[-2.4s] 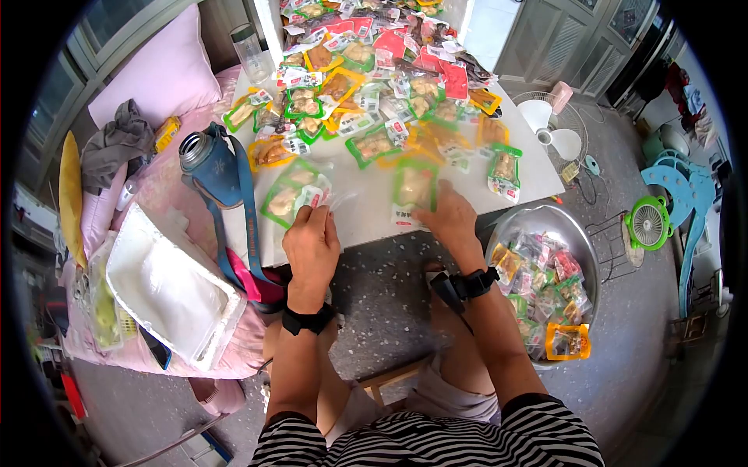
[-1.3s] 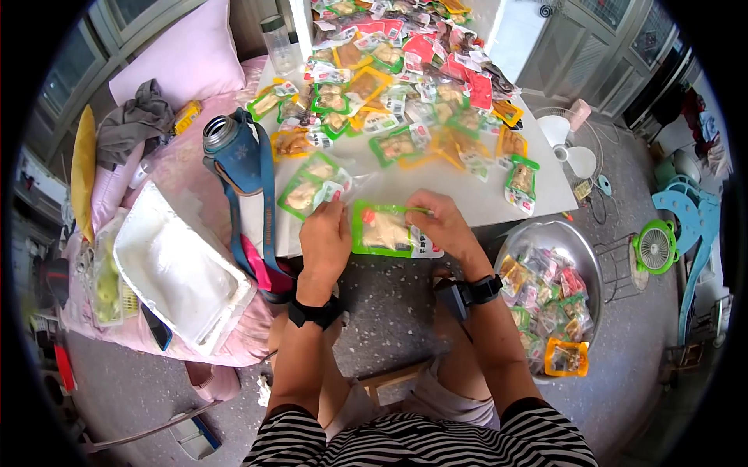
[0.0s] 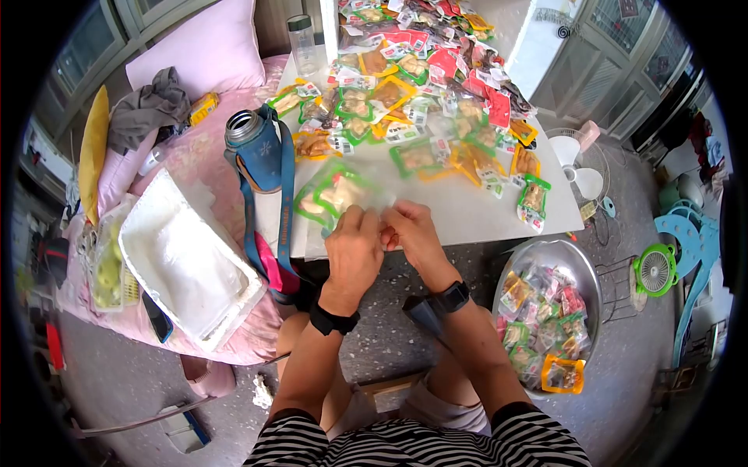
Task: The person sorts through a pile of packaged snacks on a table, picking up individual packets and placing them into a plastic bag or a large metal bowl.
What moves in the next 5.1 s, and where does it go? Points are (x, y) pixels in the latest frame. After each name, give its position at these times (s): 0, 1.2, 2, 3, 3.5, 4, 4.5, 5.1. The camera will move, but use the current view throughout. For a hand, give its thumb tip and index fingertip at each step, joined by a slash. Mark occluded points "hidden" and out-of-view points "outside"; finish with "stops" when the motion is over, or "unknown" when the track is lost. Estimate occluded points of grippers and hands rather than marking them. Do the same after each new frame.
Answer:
clear plastic bag with green snack packets: (335, 195) (390, 195) (445, 221) (547, 303) hidden hidden hidden hidden
left hand: (374, 230)/(374, 223) (403, 232)/(393, 207) (407, 247)/(396, 216) (406, 227)/(400, 210) (354, 220)/(350, 216) (360, 230)/(344, 203) (391, 240)/(381, 218) (387, 249)/(380, 229)
right hand: (384, 208)/(379, 217) (395, 194)/(394, 206) (459, 206)/(449, 221) (531, 296)/(522, 297) (572, 222)/(546, 203) (415, 212)/(410, 222) (409, 228)/(415, 240) (403, 219)/(411, 225)

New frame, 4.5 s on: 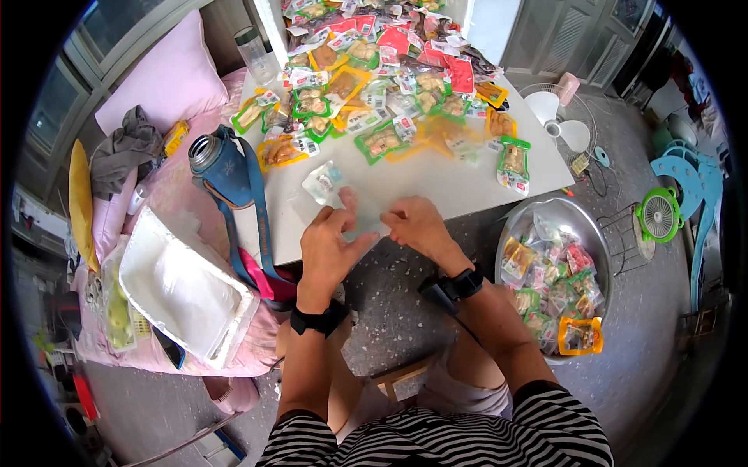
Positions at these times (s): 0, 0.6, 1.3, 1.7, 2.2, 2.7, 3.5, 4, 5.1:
clear plastic bag: hidden hidden (197, 290) (187, 292) (350, 207) (357, 198) (347, 193) (350, 188) (343, 184)
left hand: (362, 232)/(349, 212) (364, 241)/(352, 222) (201, 306)/(195, 303) (163, 304)/(164, 312) (342, 193)/(334, 195) (408, 242)/(394, 216) (294, 218)/(303, 202) (373, 222)/(367, 211) (368, 220)/(363, 222)
right hand: (381, 216)/(391, 226) (374, 207)/(385, 212) (385, 199)/(395, 203) (388, 205)/(396, 204) (381, 199)/(369, 205) (403, 184)/(401, 193) (403, 186)/(402, 195) (377, 188)/(372, 218) (364, 203)/(368, 212)

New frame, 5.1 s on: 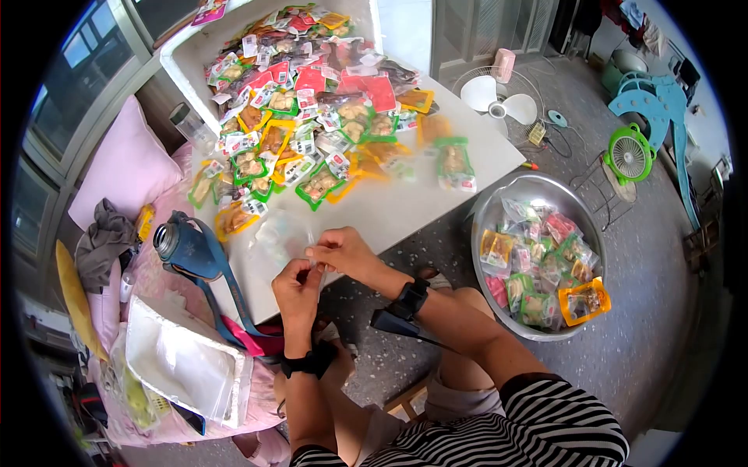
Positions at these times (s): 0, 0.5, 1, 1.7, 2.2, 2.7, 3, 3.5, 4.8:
clear plastic bag: (286, 239) (287, 245) (298, 240) (297, 239) (298, 242) (294, 245) (288, 245) (301, 241) (267, 249)
yellow snack packet: (389, 159) (389, 159) (389, 159) (389, 159) (388, 169) (398, 207) (389, 215) (347, 229) (273, 246)
left hand: (319, 266)/(315, 269) (282, 263)/(279, 263) (318, 273)/(315, 258) (312, 270)/(308, 260) (331, 268)/(327, 269) (330, 265)/(325, 265) (326, 260)/(323, 262) (347, 264)/(343, 252) (300, 270)/(293, 259)
right hand: (310, 252)/(317, 259) (322, 262)/(332, 262) (343, 225)/(336, 226) (353, 222)/(350, 221) (409, 172)/(406, 168) (426, 199)/(421, 198) (423, 202)/(412, 204) (376, 228)/(365, 231) (304, 254)/(302, 260)

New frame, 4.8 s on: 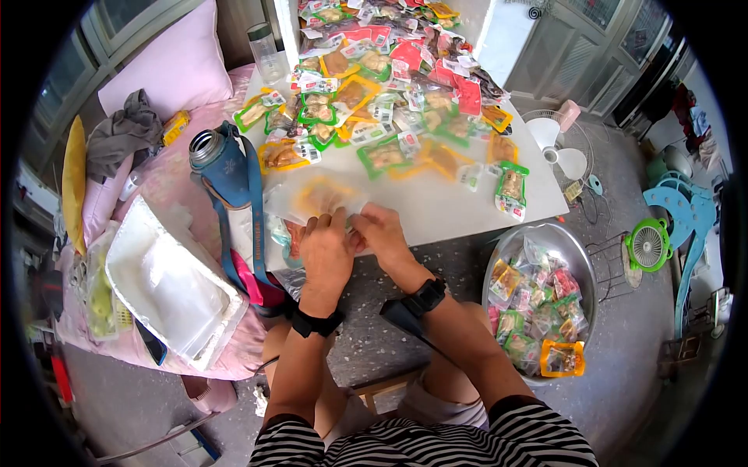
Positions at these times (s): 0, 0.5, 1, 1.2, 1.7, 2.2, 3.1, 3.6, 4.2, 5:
clear plastic bag: (318, 198) (367, 204) (364, 205) (365, 203) (365, 205) (362, 203) (353, 202) (340, 204) (352, 203) (355, 206)
yellow snack packet: (326, 197) (363, 202) (362, 199) (363, 198) (363, 199) (360, 199) hidden hidden hidden hidden
yellow snack packet: (449, 163) (449, 163) (456, 164) (448, 162) (447, 168) (464, 191) (362, 206) (339, 195) (357, 192) (360, 193)
green snack packet: (511, 189) (511, 189) (511, 189) (511, 189) (511, 189) (511, 189) (511, 189) (511, 189) (511, 186) (443, 181)
yellow snack packet: (501, 152) (501, 152) (501, 152) (501, 152) (501, 152) (501, 152) (501, 152) (501, 152) (501, 152) (498, 185)
left hand: (345, 232)/(344, 218) (387, 253)/(397, 229) (378, 244)/(381, 231) (382, 244)/(381, 245) (385, 245)/(382, 247) (386, 240)/(380, 244) (382, 239)/(384, 227) (374, 245)/(372, 236) stops
right hand: (354, 218)/(349, 223) (389, 224)/(382, 225) (467, 185)/(473, 179) (457, 188)/(460, 183) (455, 187)/(476, 182) (487, 182)/(484, 174) (391, 227)/(379, 226) (373, 232)/(363, 235) (503, 198)/(516, 183) (505, 199)/(520, 195)

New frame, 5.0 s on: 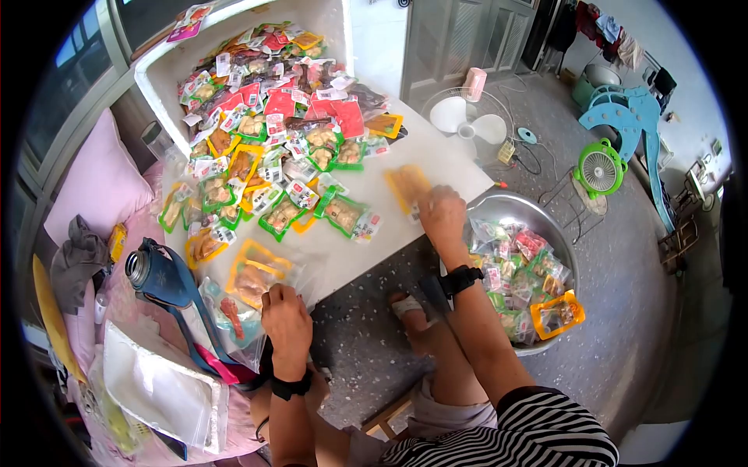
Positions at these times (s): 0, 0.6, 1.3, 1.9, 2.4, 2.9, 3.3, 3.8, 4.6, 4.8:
clear plastic bag: (269, 276) (270, 272) (270, 270) (275, 262) (274, 264) (268, 266) (269, 265) (264, 250) (522, 191) (476, 249)
yellow snack packet: (410, 190) (425, 186) (316, 270) (264, 268) (261, 269) (270, 265) (287, 267) (283, 255) hidden hidden
right hand: (416, 205)/(431, 193) (427, 192)/(425, 186) (321, 272)/(311, 263) (292, 277)/(285, 282) (290, 283)/(286, 292) (307, 250)/(310, 255) (308, 255)/(327, 281) (311, 257)/(314, 259) (536, 200)/(530, 199) (475, 266)/(472, 271)

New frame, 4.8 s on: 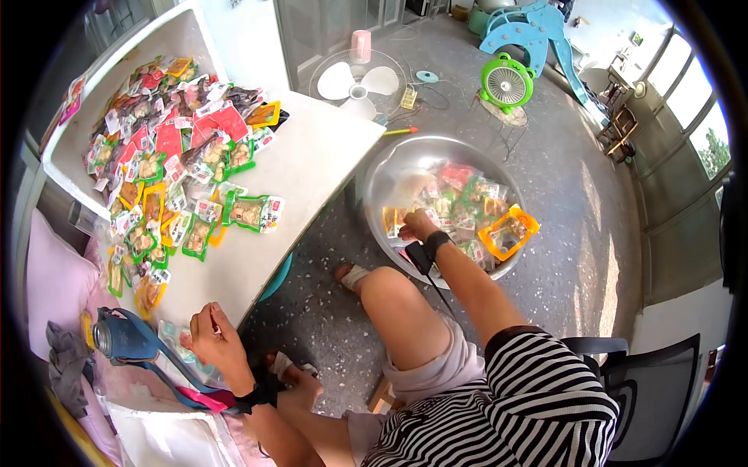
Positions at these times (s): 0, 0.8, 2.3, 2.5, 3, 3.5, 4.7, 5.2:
clear plastic bag: hidden hidden (153, 435) (136, 362) (209, 297) (173, 312) (197, 284) (197, 289)
left hand: (214, 306)/(214, 305) (210, 341)/(187, 342) (157, 454)/(165, 460) (147, 364)/(151, 369) (222, 303)/(206, 298) (158, 336)/(164, 329) (228, 306)/(219, 305) (223, 308)/(219, 308)
right hand: (400, 214)/(400, 219) (180, 285)/(180, 289) (224, 283)/(229, 287) (205, 293)/(210, 305) (217, 270)/(219, 278) (213, 258)/(211, 255) (217, 285)/(223, 292) (214, 279)/(226, 286)

